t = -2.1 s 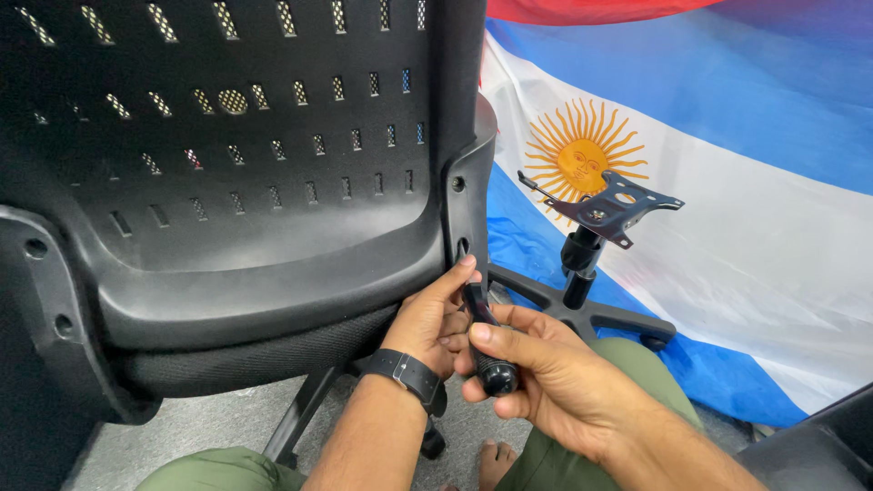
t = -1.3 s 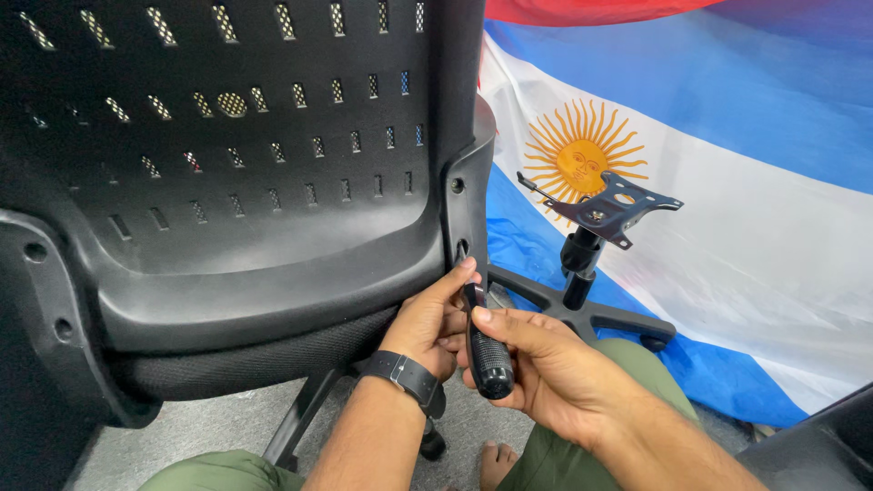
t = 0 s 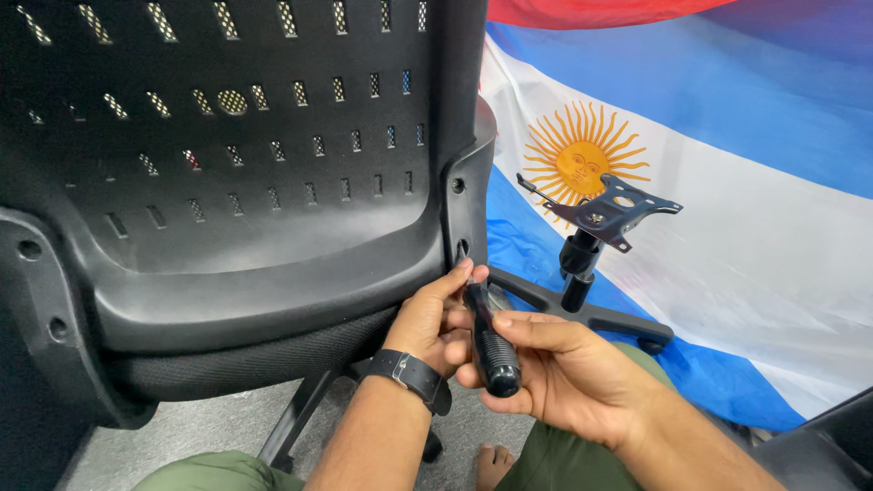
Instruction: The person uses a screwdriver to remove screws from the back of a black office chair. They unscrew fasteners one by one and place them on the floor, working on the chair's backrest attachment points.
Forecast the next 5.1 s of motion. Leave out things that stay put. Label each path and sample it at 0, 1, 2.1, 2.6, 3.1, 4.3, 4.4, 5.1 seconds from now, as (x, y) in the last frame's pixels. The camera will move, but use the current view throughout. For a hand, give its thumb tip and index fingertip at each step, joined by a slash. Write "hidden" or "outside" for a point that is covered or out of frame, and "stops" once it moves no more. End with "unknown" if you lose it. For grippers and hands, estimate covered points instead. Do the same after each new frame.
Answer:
left hand: (465, 264)/(476, 279) (462, 264)/(475, 275) (465, 252)/(487, 257) (469, 253)/(488, 258) (467, 258)/(471, 265) (469, 259)/(472, 279) (473, 263)/(473, 281) (463, 261)/(465, 278)
right hand: (509, 316)/(465, 326) (509, 331)/(469, 334) (487, 321)/(467, 339) (484, 332)/(469, 347) (497, 342)/(466, 333) (491, 327)/(496, 339) (489, 328)/(494, 339) (499, 315)/(489, 330)

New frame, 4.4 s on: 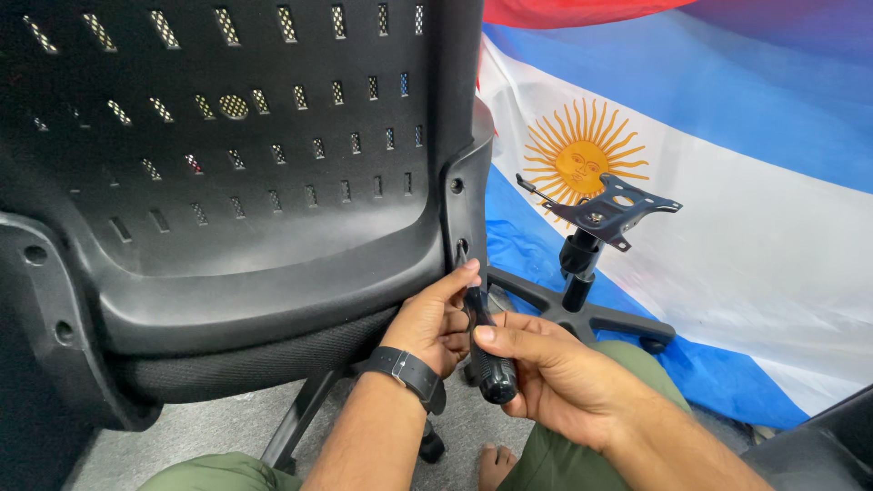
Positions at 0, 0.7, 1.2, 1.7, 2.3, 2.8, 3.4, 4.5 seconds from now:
right hand: (485, 328)/(490, 339) (494, 315)/(485, 331) (504, 327)/(449, 325) (475, 321)/(480, 335) (489, 320)/(462, 337) (497, 316)/(451, 333) (491, 329)/(473, 345) (493, 315)/(480, 337)

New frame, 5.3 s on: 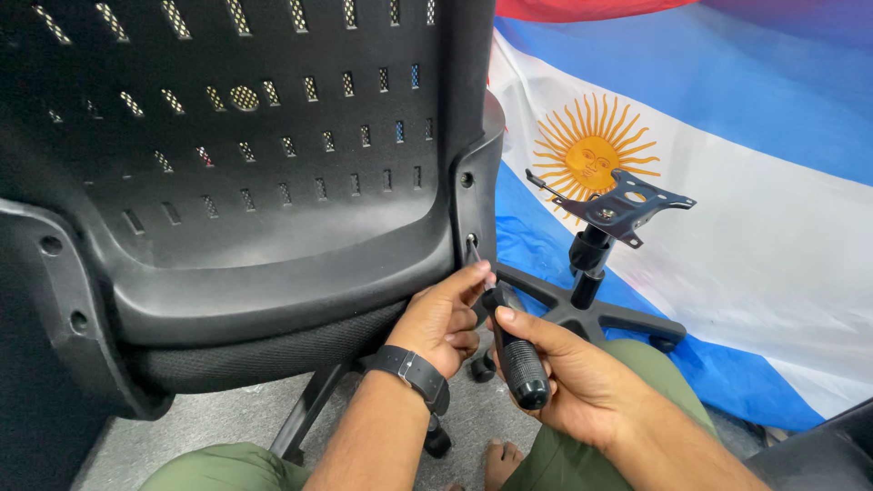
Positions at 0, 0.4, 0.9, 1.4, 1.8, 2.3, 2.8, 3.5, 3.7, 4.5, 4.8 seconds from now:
black-handled screwdriver: (510, 336) (481, 339) (483, 348) (486, 348) (493, 345) (502, 338) (496, 340) (488, 333) (495, 334) (486, 337) (500, 341)
right hand: (504, 312)/(497, 325) (502, 323)/(471, 329) (493, 327)/(479, 346) (495, 328)/(463, 339) (504, 325)/(472, 334) (496, 294)/(480, 317) (496, 307)/(487, 328) (492, 303)/(478, 319) (511, 303)/(462, 318) (503, 312)/(477, 321) (500, 306)/(493, 317)

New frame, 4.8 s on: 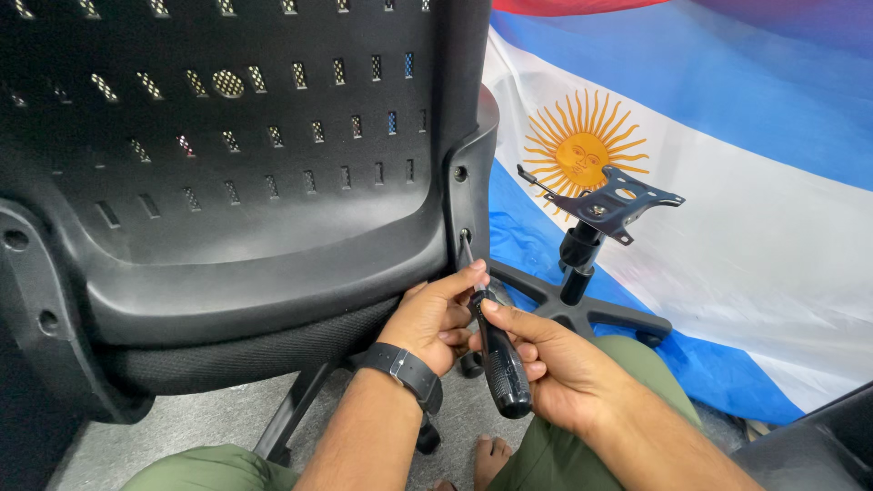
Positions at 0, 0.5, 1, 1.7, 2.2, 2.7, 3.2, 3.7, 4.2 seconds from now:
black-handled screwdriver: (494, 338) (485, 333) (486, 331) (493, 325) (498, 330) (491, 332) (490, 337) (513, 343) (503, 251)
left hand: (476, 265)/(474, 277) (467, 259)/(484, 271) (466, 266)/(478, 278) (468, 263)/(473, 273) (472, 260)/(470, 270) (466, 258)/(468, 270) (466, 264)/(477, 270) (460, 260)/(474, 267) (434, 260)/(471, 288)
right hand: (494, 303)/(486, 314) (495, 304)/(474, 314) (504, 308)/(464, 317) (509, 299)/(463, 304) (489, 287)/(483, 300) (494, 294)/(473, 311) (485, 302)/(464, 318) (496, 309)/(477, 325) (488, 267)/(483, 235)

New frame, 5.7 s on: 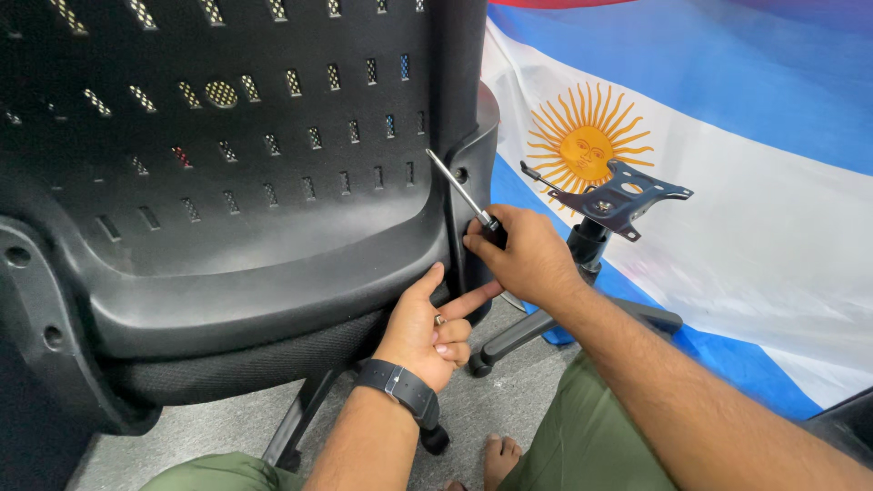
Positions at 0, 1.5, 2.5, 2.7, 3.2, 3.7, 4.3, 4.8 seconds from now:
black-handled screwdriver: (494, 229) (543, 320) (522, 258) (514, 257) (500, 262) (506, 253) (499, 260) (506, 251)
left hand: (436, 263)/(480, 291) (429, 258)/(430, 290) (410, 242)/(417, 300) (422, 249)/(440, 277) (452, 256)/(439, 289) (455, 249)/(453, 279) (451, 248)/(444, 293) (431, 240)/(429, 297)
right hand: (466, 240)/(476, 235) (554, 290)/(525, 294) (534, 239)/(483, 245) (523, 239)/(477, 247) (509, 249)/(471, 259) (515, 233)/(471, 239) (500, 241)/(472, 262) (525, 239)/(493, 252)

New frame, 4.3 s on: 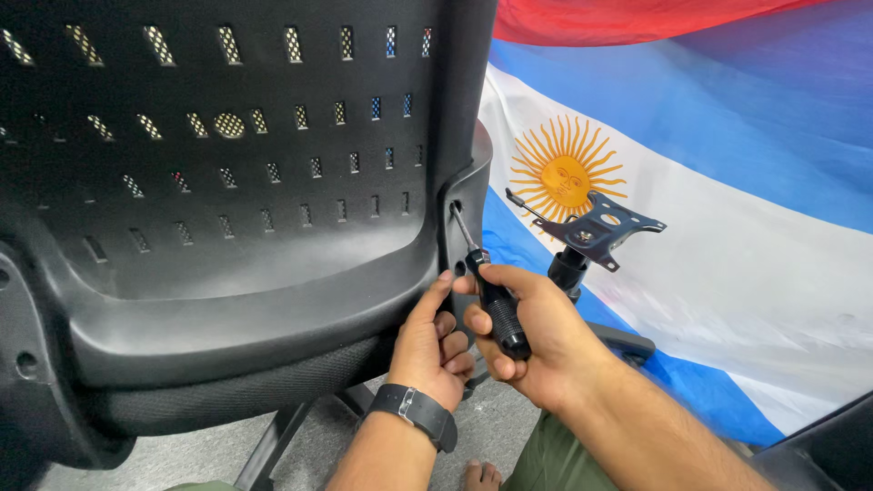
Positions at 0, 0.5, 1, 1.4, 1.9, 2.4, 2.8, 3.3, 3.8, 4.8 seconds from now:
black-handled screwdriver: (490, 288) (497, 279) (500, 277) (489, 278) (493, 277) (484, 285) (481, 291) (489, 294) (498, 288) (483, 305)
left hand: (442, 272)/(433, 317) (422, 263)/(418, 321) (425, 277)/(423, 312) (423, 262)/(421, 312) (426, 275)/(421, 319) (418, 281)/(422, 322) (416, 279)/(416, 332) (432, 269)/(438, 305) (441, 270)/(459, 278) (465, 284)/(464, 308)
right hand: (491, 269)/(463, 289) (516, 268)/(484, 280) (513, 260)/(478, 267) (501, 265)/(464, 273) (491, 256)/(475, 274) (486, 252)/(464, 271) (478, 259)/(461, 284) (496, 274)/(473, 286) (493, 259)/(481, 273) (487, 268)/(475, 305)

